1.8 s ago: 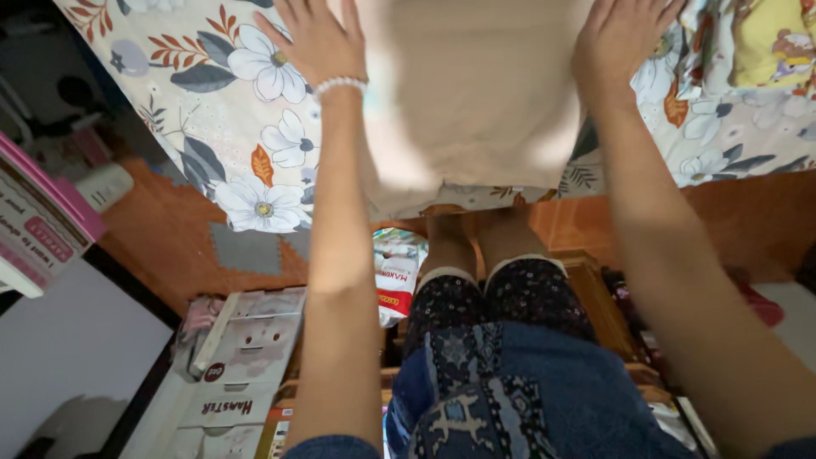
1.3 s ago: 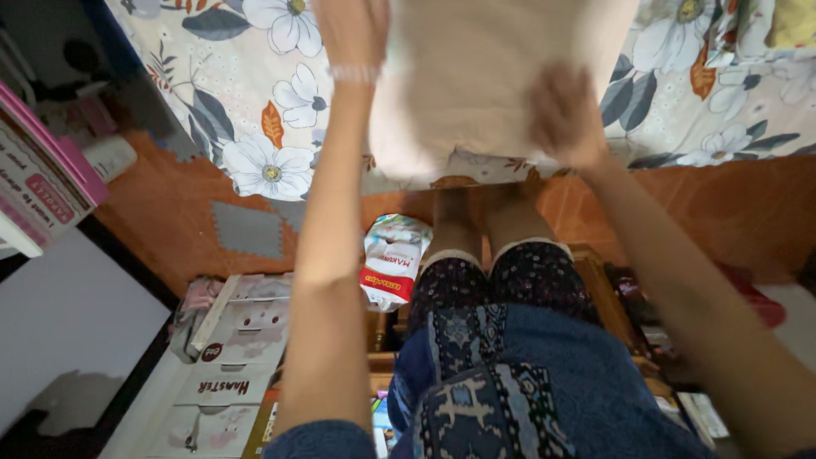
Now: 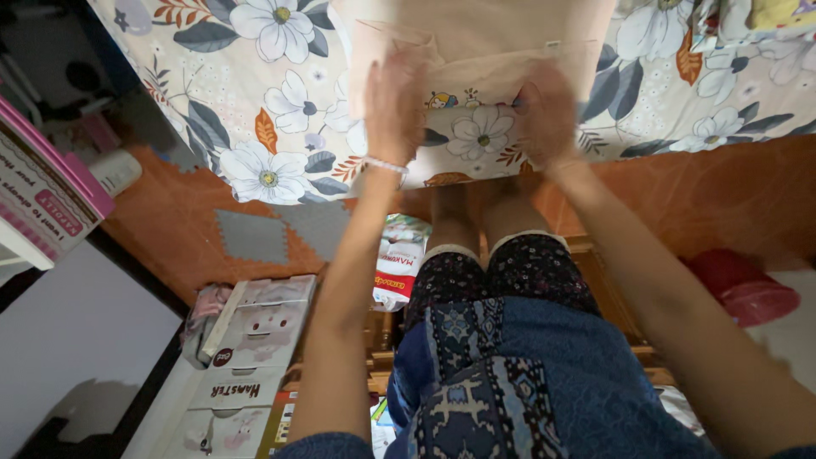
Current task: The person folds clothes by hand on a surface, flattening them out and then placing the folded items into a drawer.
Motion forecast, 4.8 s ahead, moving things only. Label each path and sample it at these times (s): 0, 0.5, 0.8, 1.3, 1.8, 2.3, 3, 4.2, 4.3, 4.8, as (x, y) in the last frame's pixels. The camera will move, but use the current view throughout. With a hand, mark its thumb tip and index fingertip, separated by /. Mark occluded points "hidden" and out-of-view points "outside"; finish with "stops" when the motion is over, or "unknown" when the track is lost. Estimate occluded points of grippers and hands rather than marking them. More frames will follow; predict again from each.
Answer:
peach printed SPACE shirt: (472, 38) (474, 37) (470, 41) (464, 48) (467, 45) (475, 42) (481, 51) (458, 67) (456, 68) (465, 89)
left hand: (408, 85)/(403, 53) (396, 80)/(379, 41) unknown
right hand: (529, 102)/(534, 70) (569, 93)/(574, 62) unknown

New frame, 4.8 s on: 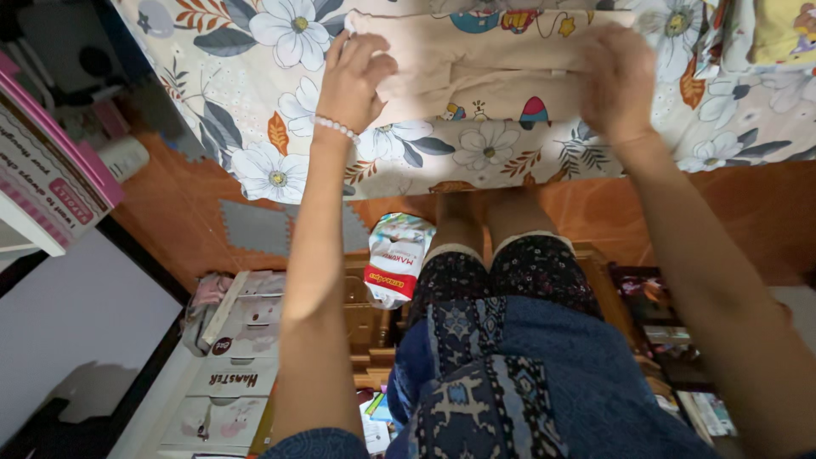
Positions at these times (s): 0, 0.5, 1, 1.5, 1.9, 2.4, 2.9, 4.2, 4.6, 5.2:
peach printed SPACE shirt: (487, 66) (490, 70) (485, 63) (488, 67) (487, 66) (445, 60) (452, 57) (402, 55) stops
left hand: (375, 85)/(389, 66) (397, 51)/(390, 38) (381, 37)/(364, 44) (466, 83)/(454, 30) (519, 82)/(514, 27) (486, 48)/(478, 44) (503, 61)/(501, 12) (395, 42)/(392, 15) (417, 50)/(402, 7) (402, 58)/(391, 20)
right hand: (595, 78)/(591, 53) (556, 69)/(552, 37) (424, 81)/(428, 23) (591, 61)/(638, 44) (572, 56)/(584, 49) (496, 87)/(502, 61) (510, 66)/(551, 35) (442, 8)/outside (438, 9)/(460, 3) (424, 68)/(454, 31)

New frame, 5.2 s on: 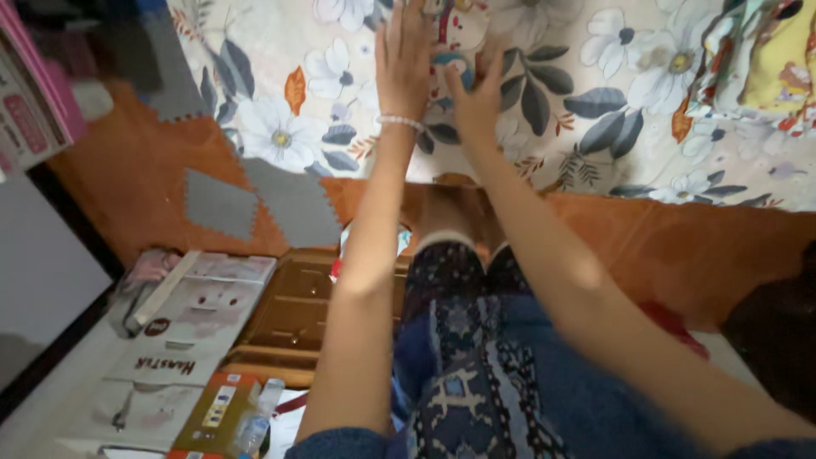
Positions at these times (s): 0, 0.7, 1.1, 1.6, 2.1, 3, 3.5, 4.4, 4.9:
peach printed SPACE shirt: (444, 48) (259, 48) (234, 36) outside stops
mint blue-green shirt: hidden hidden hidden hidden outside outside (761, 71) (545, 25) (523, 41)
left hand: (429, 57)/(424, 17) (293, 46)/(307, 29) (281, 40)/(266, 13) (286, 80)/(251, 36) (668, 152)/(697, 133) outside (705, 121)/(709, 40) (427, 48)/(408, 11) (454, 52)/(465, 27)
right hand: (451, 69)/(486, 37) (384, 22)/outside (354, 39)/(367, 11) (590, 150)/(614, 144) outside outside (742, 129)/(808, 62) (636, 71)/(659, 58) (601, 68)/(608, 53)

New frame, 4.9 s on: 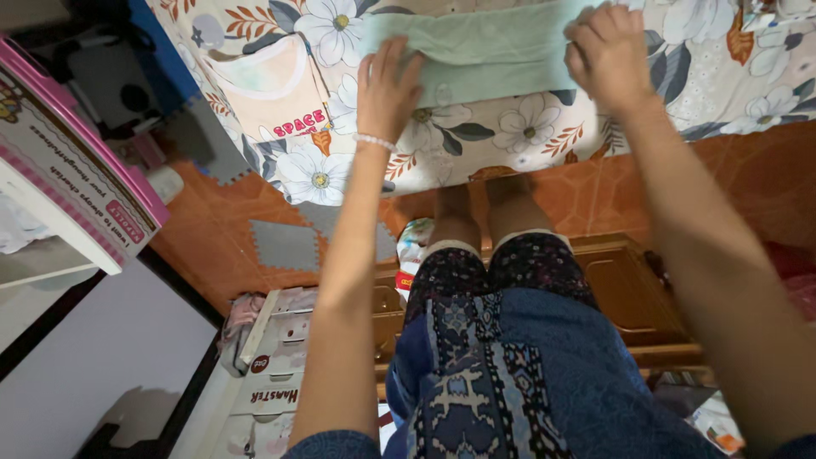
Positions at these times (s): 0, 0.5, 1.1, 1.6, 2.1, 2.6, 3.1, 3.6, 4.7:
mint blue-green shirt: (478, 54) (486, 60) (495, 66) (501, 75) (478, 77) (495, 70) (494, 69) (492, 46) (486, 37)

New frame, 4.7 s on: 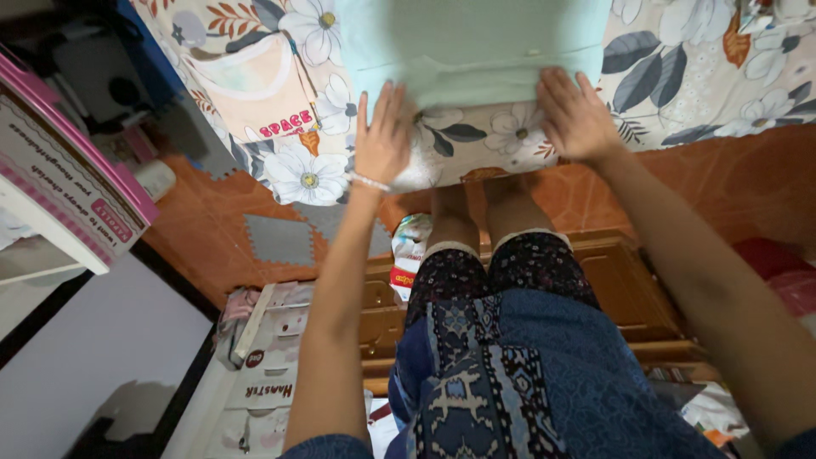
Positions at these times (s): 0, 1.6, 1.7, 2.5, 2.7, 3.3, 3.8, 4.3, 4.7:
mint blue-green shirt: (474, 41) (491, 60) (487, 70) (490, 58) (480, 63) (476, 66) (451, 66) (448, 68) (457, 63)
right hand: (545, 124)/(540, 86) (591, 21)/(604, 19) (602, 43)/(608, 34) (571, 60)/(584, 27) (588, 40)/(607, 37) (568, 42)/(598, 44) (501, 79)/(513, 62) (495, 73)/(514, 30) (510, 72)/(522, 63)

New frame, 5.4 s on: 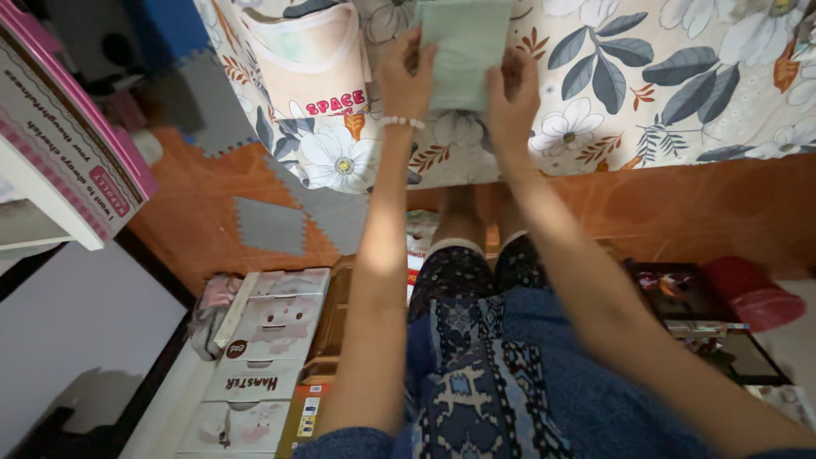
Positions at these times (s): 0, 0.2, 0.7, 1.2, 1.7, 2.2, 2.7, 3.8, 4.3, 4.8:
mint blue-green shirt: (464, 54) (456, 57) (408, 57) (179, 108) (151, 85) outside stops
pale lime-green garment: hidden hidden hidden hidden hidden hidden outside (596, 69) (499, 76) outside
left hand: (433, 44)/(425, 28) (432, 49)/(417, 25) (389, 61)/(416, 47) (283, 97)/(292, 77) (267, 36)/(232, 21) (300, 102)/(249, 72) (645, 92)/(640, 55) (554, 44)/(579, 27) (437, 62)/(438, 52) (425, 25)/outside
right hand: (494, 67)/(508, 51) (484, 52)/(494, 37) (426, 112)/(420, 88) (342, 57)/(350, 20) (331, 30)/outside (545, 104)/(558, 79) outside (729, 60)/(780, 4) (606, 43)/(612, 24) outside

